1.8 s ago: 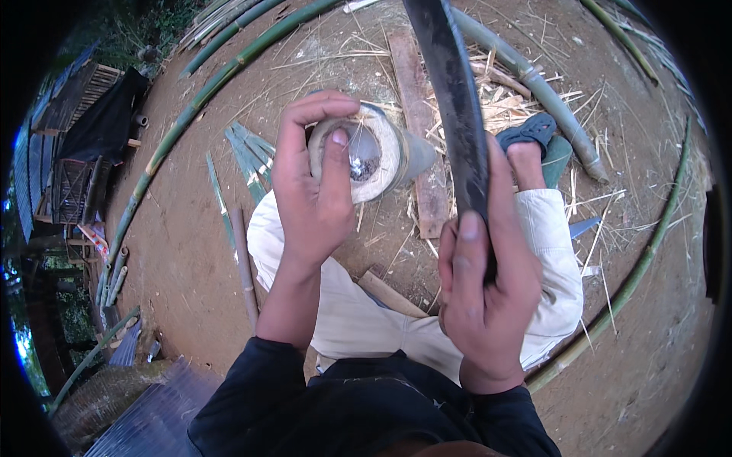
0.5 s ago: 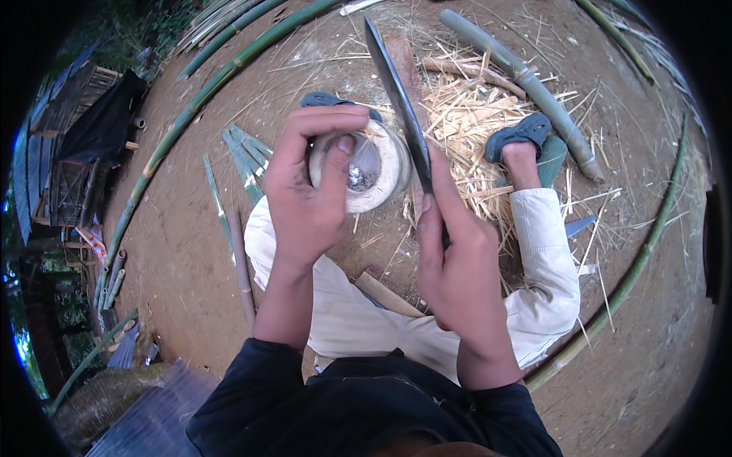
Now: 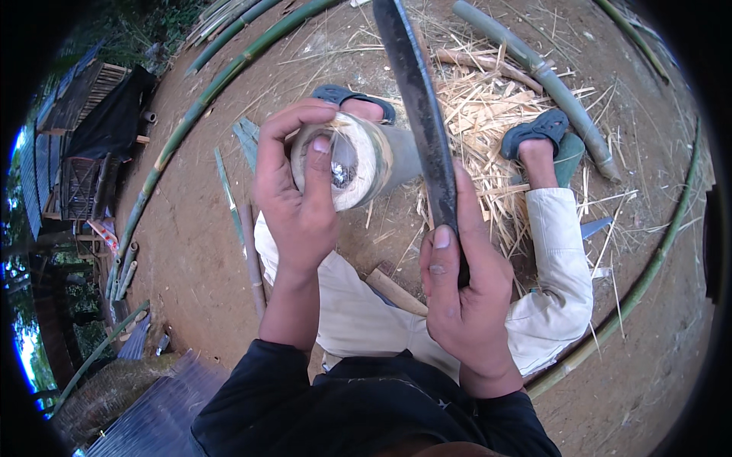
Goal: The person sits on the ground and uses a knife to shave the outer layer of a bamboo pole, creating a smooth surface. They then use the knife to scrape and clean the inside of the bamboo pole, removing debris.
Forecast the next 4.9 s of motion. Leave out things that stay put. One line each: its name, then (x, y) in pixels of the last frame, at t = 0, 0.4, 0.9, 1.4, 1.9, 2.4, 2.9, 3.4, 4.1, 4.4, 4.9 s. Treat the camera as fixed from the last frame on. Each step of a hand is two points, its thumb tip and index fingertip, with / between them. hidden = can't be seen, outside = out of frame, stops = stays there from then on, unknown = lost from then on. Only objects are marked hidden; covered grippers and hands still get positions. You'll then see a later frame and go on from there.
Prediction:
thick hollow bamboo section: (360, 160) (366, 138) (363, 143) (361, 151) (373, 165) (381, 151) (380, 146) (368, 147) stops
dark machete knife: (426, 120) (411, 91) (396, 92) (439, 104) (406, 101) (502, 112) (478, 108) (409, 101) (514, 115) (435, 112) (441, 114)
left hand: (323, 140)/(327, 113) (319, 139)/(322, 97) (319, 147)/(321, 115) (318, 147)/(317, 115) (351, 138)/(369, 108) (348, 121)/(350, 115) (341, 112)/(341, 110) (338, 113)/(337, 112) (321, 117)/(323, 114) (322, 120)/(323, 117) (328, 120)/(329, 116)
right hand: (448, 234)/(460, 166) (434, 221)/(446, 138) (428, 216)/(439, 135) (451, 215)/(464, 127) (425, 194)/(436, 127) (489, 243)/(512, 150) (461, 219)/(476, 136) (441, 209)/(449, 140) (476, 229)/(500, 142) (450, 225)/(462, 148) (459, 236)/(475, 154)

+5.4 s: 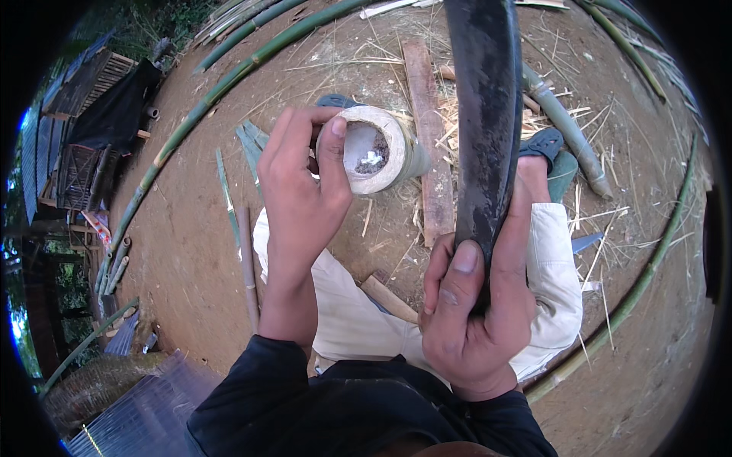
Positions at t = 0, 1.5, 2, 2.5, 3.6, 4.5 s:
thick hollow bamboo section: (381, 150) (367, 139) (369, 139) (375, 143) (369, 142) (376, 164)
dark machete knife: (489, 131) (449, 123) (427, 114) (442, 115) (425, 126) (422, 117)
left hand: (340, 120)/(339, 123) (312, 123)/(317, 116) (319, 124)/(324, 111) (322, 124)/(327, 106) (311, 126)/(318, 110) (354, 136)/(333, 140)
right hand: (439, 223)/(462, 155) (428, 231)/(448, 157) (437, 226)/(456, 157) (442, 217)/(457, 162) (431, 209)/(442, 157) (429, 212)/(440, 157)

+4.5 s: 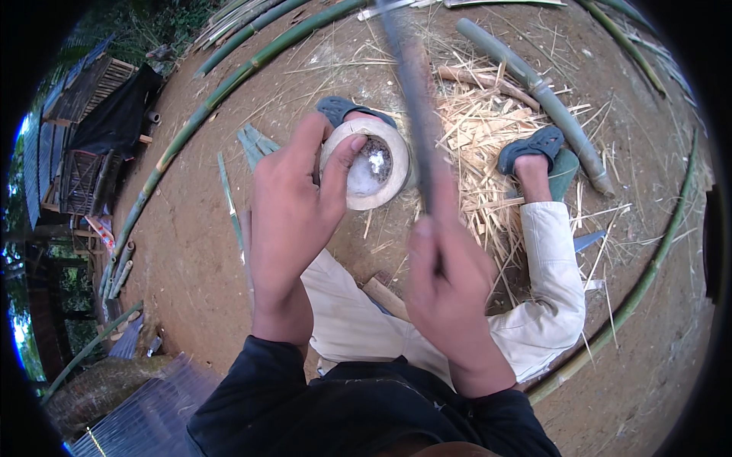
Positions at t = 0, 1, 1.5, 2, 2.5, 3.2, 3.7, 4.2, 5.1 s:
thick hollow bamboo section: (373, 166) (363, 155) (354, 164) (350, 169) (357, 158) (363, 155) (348, 156) (350, 165) (349, 173)
dark machete knife: (417, 118) (435, 121) (415, 140) (383, 140) (461, 140) (429, 133) (376, 126) (413, 137) (420, 142)
left hand: (350, 139)/(330, 143) (329, 136)/(311, 144) (325, 139)/(311, 145) (318, 148)/(301, 151) (314, 136)/(307, 133) (333, 133)/(319, 134) (327, 138)/(316, 138) (316, 145)/(307, 145) (316, 152)/(309, 150)
right hand: (426, 214)/(437, 158) (440, 224)/(454, 166) (411, 237)/(420, 168) (408, 232)/(410, 177) (427, 243)/(449, 168) (419, 221)/(441, 158) (406, 212)/(418, 153) (417, 228)/(428, 174) (406, 226)/(417, 164)

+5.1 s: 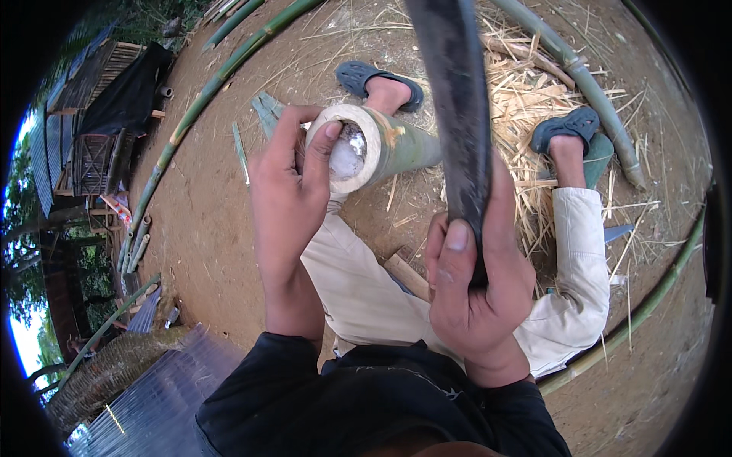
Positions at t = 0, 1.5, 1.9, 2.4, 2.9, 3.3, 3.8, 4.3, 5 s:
thick hollow bamboo section: (373, 147) (362, 144) (363, 145) (355, 140) (368, 144) (362, 151) (361, 142) (365, 149) (360, 152)
dark machete knife: (462, 118) (397, 121) (436, 113) (386, 109) (445, 111) (427, 120) (420, 117) (457, 123) (375, 119)
left hand: (333, 123)/(325, 121) (326, 128)/(318, 130) (317, 132)/(311, 132) (324, 126)/(318, 125) (323, 126)/(317, 124) (317, 131)/(310, 126) (325, 132)/(316, 134) (322, 137)/(315, 136) (321, 138)/(314, 142)
right hand: (440, 217)/(458, 144) (423, 240)/(434, 178) (421, 218)/(428, 151) (426, 216)/(431, 152) (453, 220)/(465, 164) (446, 207)/(452, 152) (424, 234)/(444, 170) (429, 240)/(442, 174) (419, 241)/(421, 178)

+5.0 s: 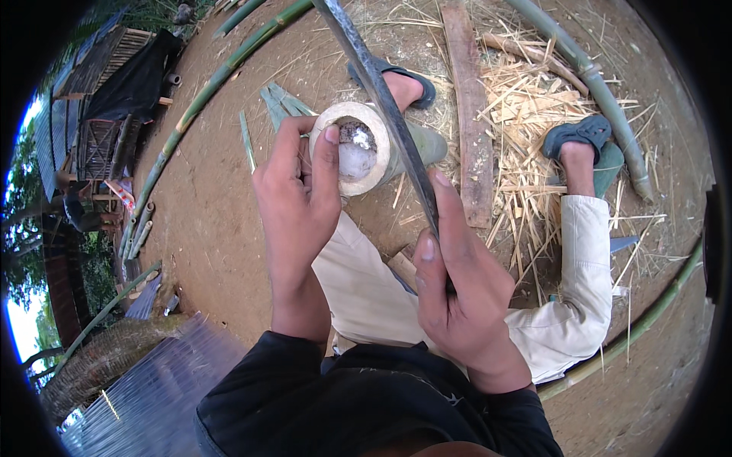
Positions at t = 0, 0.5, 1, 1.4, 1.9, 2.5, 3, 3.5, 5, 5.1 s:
thick hollow bamboo section: (371, 149) (385, 149) (383, 151) (385, 151) (382, 152) (383, 162) (370, 158) (363, 150) stops
dark machete knife: (389, 114) (344, 112) (337, 111) (341, 110) (346, 112) (454, 125) (406, 117) (380, 107) (419, 128) (389, 127)
left hand: (330, 132)/(323, 136) (329, 138)/(322, 139) (324, 141)/(321, 140) (322, 140)/(321, 142) (321, 140)/(318, 142) (338, 145)/(333, 140) (323, 148)/(318, 160) (317, 147)/(310, 156) (307, 148)/(313, 117) (301, 149)/(305, 118)
right hand: (428, 244)/(435, 179) (424, 252)/(411, 188) (412, 247)/(398, 184) (410, 246)/(399, 185) (403, 247)/(398, 186) (459, 225)/(474, 163) (426, 251)/(443, 186) (413, 229)/(429, 165) (418, 256)/(428, 195) (416, 223)/(419, 173)

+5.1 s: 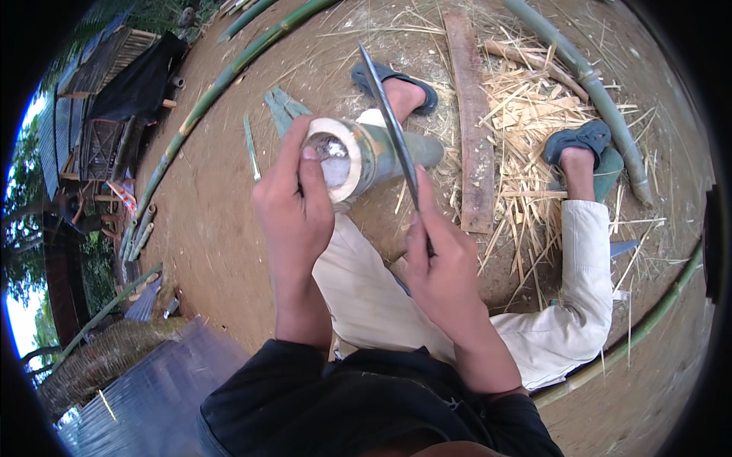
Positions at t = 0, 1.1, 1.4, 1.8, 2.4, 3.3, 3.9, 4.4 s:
dark machete knife: (395, 133) (446, 111) (438, 108) (384, 109) (402, 117) (429, 140) (403, 129) (417, 129)
left hand: (309, 152)/(313, 122) (353, 156)/(367, 114) (346, 150)/(331, 107) (334, 150)/(303, 105) (330, 147)/(301, 106) (303, 173)/(284, 139) (310, 170)/(291, 136) (343, 162)/(341, 123)
right hand: (420, 226)/(424, 177) (421, 256)/(445, 191) (432, 235)/(443, 171) (426, 219)/(426, 156) (435, 220)/(436, 155) (442, 218)/(444, 175) (430, 225)/(432, 164) (434, 239)/(444, 174)

